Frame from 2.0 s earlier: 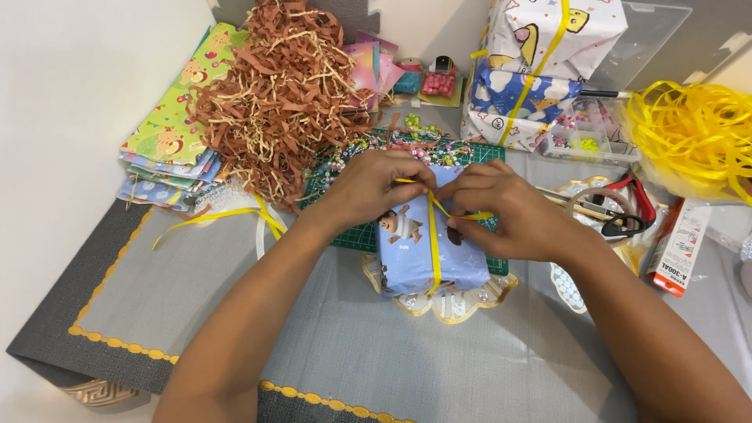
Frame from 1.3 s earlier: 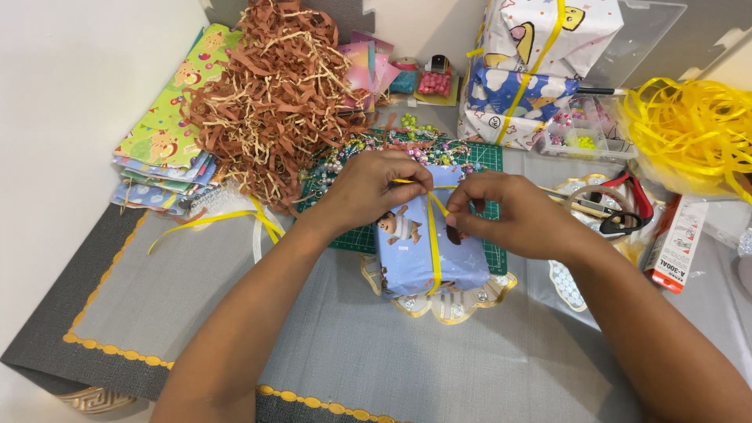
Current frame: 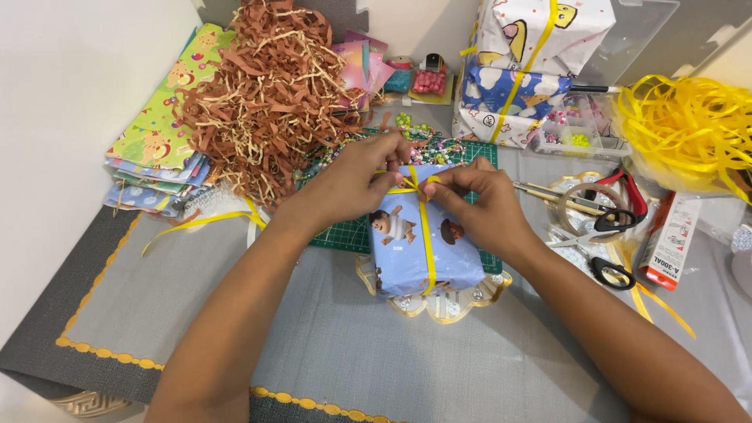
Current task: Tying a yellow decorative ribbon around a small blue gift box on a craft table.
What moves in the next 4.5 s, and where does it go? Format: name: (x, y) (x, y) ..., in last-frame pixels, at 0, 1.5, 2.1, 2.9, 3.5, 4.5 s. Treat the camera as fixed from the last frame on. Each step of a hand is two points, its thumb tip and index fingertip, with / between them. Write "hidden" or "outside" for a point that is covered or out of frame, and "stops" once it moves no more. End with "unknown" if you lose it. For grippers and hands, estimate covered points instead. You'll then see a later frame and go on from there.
left hand: (397, 175)/(406, 164) (437, 180)/(440, 165) (439, 176)/(440, 167) (442, 183)/(414, 156) (418, 187)/(418, 186) (408, 185)/(408, 183)
right hand: (427, 189)/(427, 190) (426, 190)/(424, 188) (425, 189)/(421, 189) (426, 179)/(426, 193) (432, 179)/(437, 179) (427, 192)/(429, 168)

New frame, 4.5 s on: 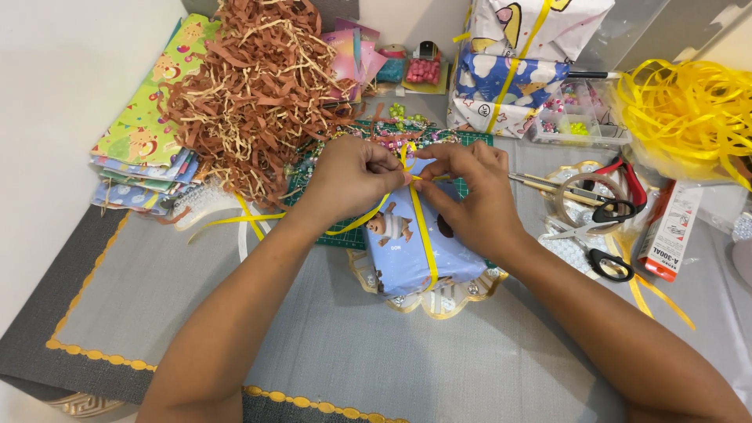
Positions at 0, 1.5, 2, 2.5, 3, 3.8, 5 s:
left hand: (401, 177)/(401, 175) (418, 174)/(418, 179) (416, 173)/(419, 174) (416, 175)/(420, 172) (415, 174)/(421, 172) (417, 176)/(421, 172) (396, 158)/(398, 162)
right hand: (419, 184)/(421, 159) (429, 181)/(424, 187) (432, 176)/(430, 171) (422, 182)/(438, 163) (428, 183)/(436, 160) (410, 166)/(423, 174) (447, 225)/(459, 230)

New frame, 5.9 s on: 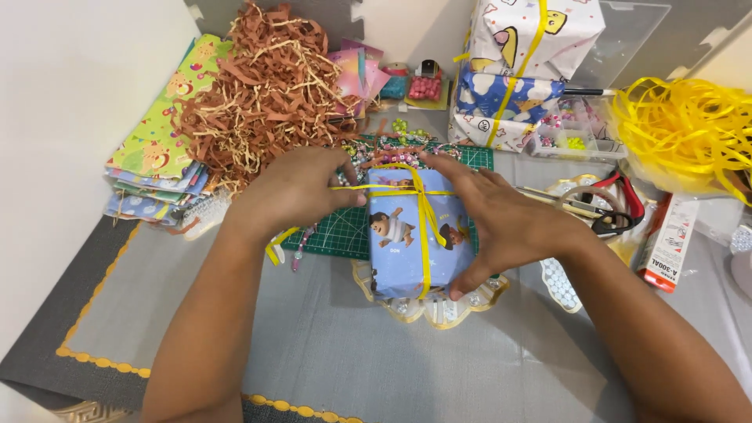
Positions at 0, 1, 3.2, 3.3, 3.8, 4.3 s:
blue cartoon-wrapped gift box: (421, 233) (445, 235) stops
yellow tying ribbon: (421, 193) (424, 192) (446, 195) (446, 198) (420, 199) (420, 199)
black-handled scissors: (607, 224) (589, 249) hidden (717, 219) (667, 236) (681, 282)
thin clear tape roll: (590, 207) (590, 207) hidden (630, 223) (607, 230) (541, 273)
left hand: (363, 201)/(351, 189) (373, 189)/(370, 190) (384, 237)/(394, 246) (386, 234)/(391, 243) (553, 253)/(550, 196) (564, 238)/(565, 235)
right hand: (452, 300)/(424, 156) (599, 274)/(604, 233) unknown

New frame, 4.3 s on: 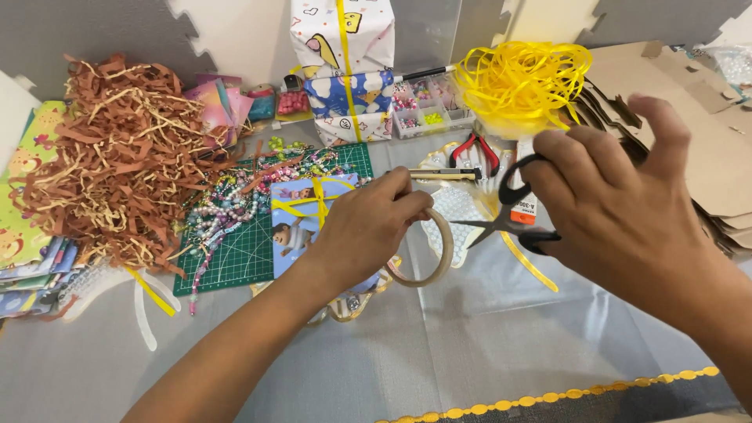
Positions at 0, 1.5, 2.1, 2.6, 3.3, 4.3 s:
black-handled scissors: (503, 221) (418, 260) (404, 248) (390, 285) (384, 280) (346, 243)
thin clear tape roll: (416, 247) (476, 194) stops
left hand: (418, 211)/(419, 208) (266, 238)/(259, 213) (266, 173)/(278, 167) (303, 171)/(297, 178) (269, 197)/(265, 173) (266, 208)/(269, 214)
right hand: (544, 198)/(545, 170) (397, 287)/(432, 229) (373, 283)/(405, 226) (363, 291)/(381, 265) (359, 285)/(384, 254) (335, 252)/(350, 304)

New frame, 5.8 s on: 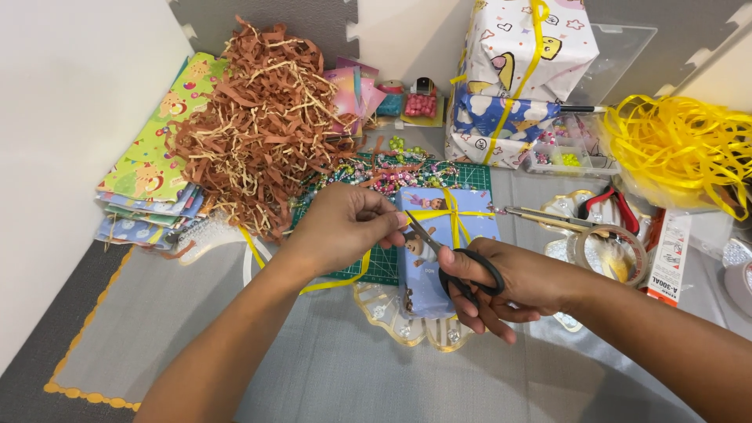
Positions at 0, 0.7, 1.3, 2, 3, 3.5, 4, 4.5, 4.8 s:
black-handled scissors: (449, 256) (453, 264) (454, 266) (576, 228) (606, 312) (564, 273) (561, 270) stops
yellow ribbon offcut: hidden hidden (355, 284) (309, 252) (174, 264) stops
left hand: (395, 222)/(404, 231) (398, 221)/(409, 233) (399, 221)/(409, 232) (343, 193)/(334, 214) (438, 235)/(444, 190) (428, 211)/(430, 209) (436, 210)/(463, 202) (457, 215)/(455, 215) (451, 213)/(457, 216)
right hand: (432, 249)/(474, 315) (431, 263)/(476, 320) (430, 267)/(480, 319) (541, 243)/(543, 280) (638, 349)/(656, 308) (595, 287)/(593, 294) (487, 259)/(489, 245) (472, 265)/(470, 260) (452, 283)/(448, 266)

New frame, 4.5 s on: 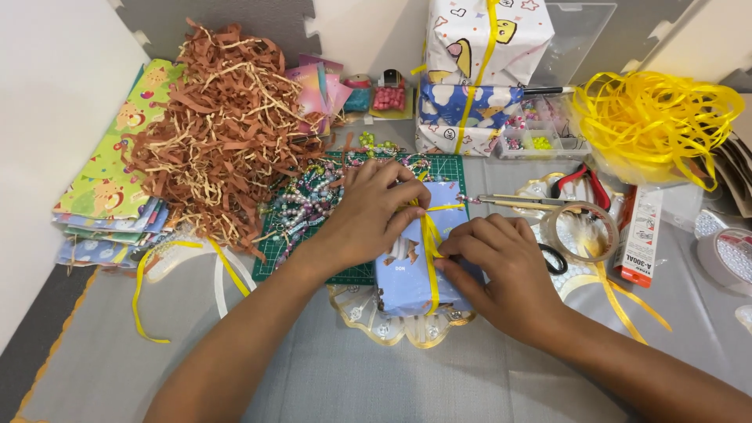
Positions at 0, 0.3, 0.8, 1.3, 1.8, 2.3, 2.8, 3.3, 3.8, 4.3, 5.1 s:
blue cartoon-wrapped gift box: (425, 247) (425, 247) (425, 247) (425, 247) (425, 247) (425, 247) (426, 244) (444, 205) (458, 217) (459, 220) (466, 171)
yellow tying ribbon: (424, 214) (423, 215) (418, 210) (419, 207) (417, 209) (418, 210) (421, 208) (447, 192) (467, 216) (467, 222) (480, 155)
left hand: (425, 209)/(424, 209) (419, 207)/(426, 210) (403, 188)/(419, 193) (407, 194)/(412, 193) (393, 186)/(405, 189) (385, 186)/(403, 190) (391, 221)/(391, 166) (410, 190)/(394, 122) (425, 195)/(430, 145) (426, 194)/(429, 171) (449, 189)/(414, 107)
right hand: (443, 259)/(440, 255) (422, 279)/(417, 262) (427, 279)/(413, 265) (433, 270)/(431, 263) (428, 273)/(421, 267) (429, 273)/(426, 270) (456, 273)/(479, 229) (466, 275)/(495, 174) (487, 259)/(522, 143) (509, 242)/(502, 164) (504, 234)/(520, 137)

